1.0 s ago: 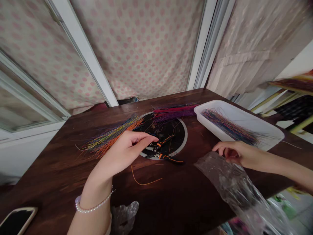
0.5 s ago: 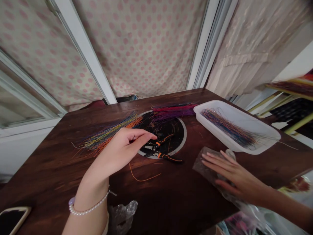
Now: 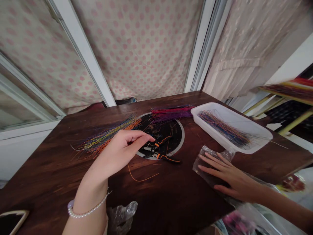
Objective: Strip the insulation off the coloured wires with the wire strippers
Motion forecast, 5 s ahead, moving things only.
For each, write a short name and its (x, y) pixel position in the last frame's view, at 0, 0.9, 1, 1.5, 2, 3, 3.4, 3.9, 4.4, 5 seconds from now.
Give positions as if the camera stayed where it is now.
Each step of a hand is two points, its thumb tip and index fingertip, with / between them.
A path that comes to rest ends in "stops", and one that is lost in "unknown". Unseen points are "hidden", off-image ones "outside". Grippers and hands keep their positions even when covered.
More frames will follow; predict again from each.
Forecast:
clear plastic bag: (225, 180) (215, 168) stops
thin orange wire: (130, 172) (134, 169) (136, 167) (139, 168) (140, 165) (160, 125) (169, 131) (161, 121) (182, 131) (183, 139)
left hand: (151, 135)/(153, 142) (154, 133)/(156, 143) (154, 134)/(155, 144) (157, 136)/(156, 146) (156, 137)/(157, 145) (147, 129)/(150, 141) (141, 138)/(142, 151) (137, 126)/(142, 137) (128, 142)/(125, 139) unknown
right hand: (213, 184)/(199, 167) (166, 117)/(158, 121) (164, 118)/(154, 122) (157, 125)/(150, 132) (157, 135)/(152, 134) (193, 109)/(202, 117) (212, 112)/(217, 115) (193, 102)/(195, 102) (195, 97)/(197, 97) (187, 101)/(189, 102)

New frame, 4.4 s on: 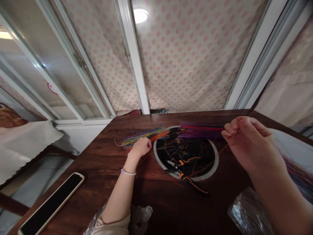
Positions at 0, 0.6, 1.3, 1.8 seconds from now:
thin orange wire: (215, 156) (216, 166) (210, 157) (196, 159)
thin orange wire: hidden hidden (147, 129) (168, 136)
right hand: (239, 122)/(242, 122) (226, 125)/(229, 126) (215, 127)/(213, 128) (195, 138)/(189, 125)

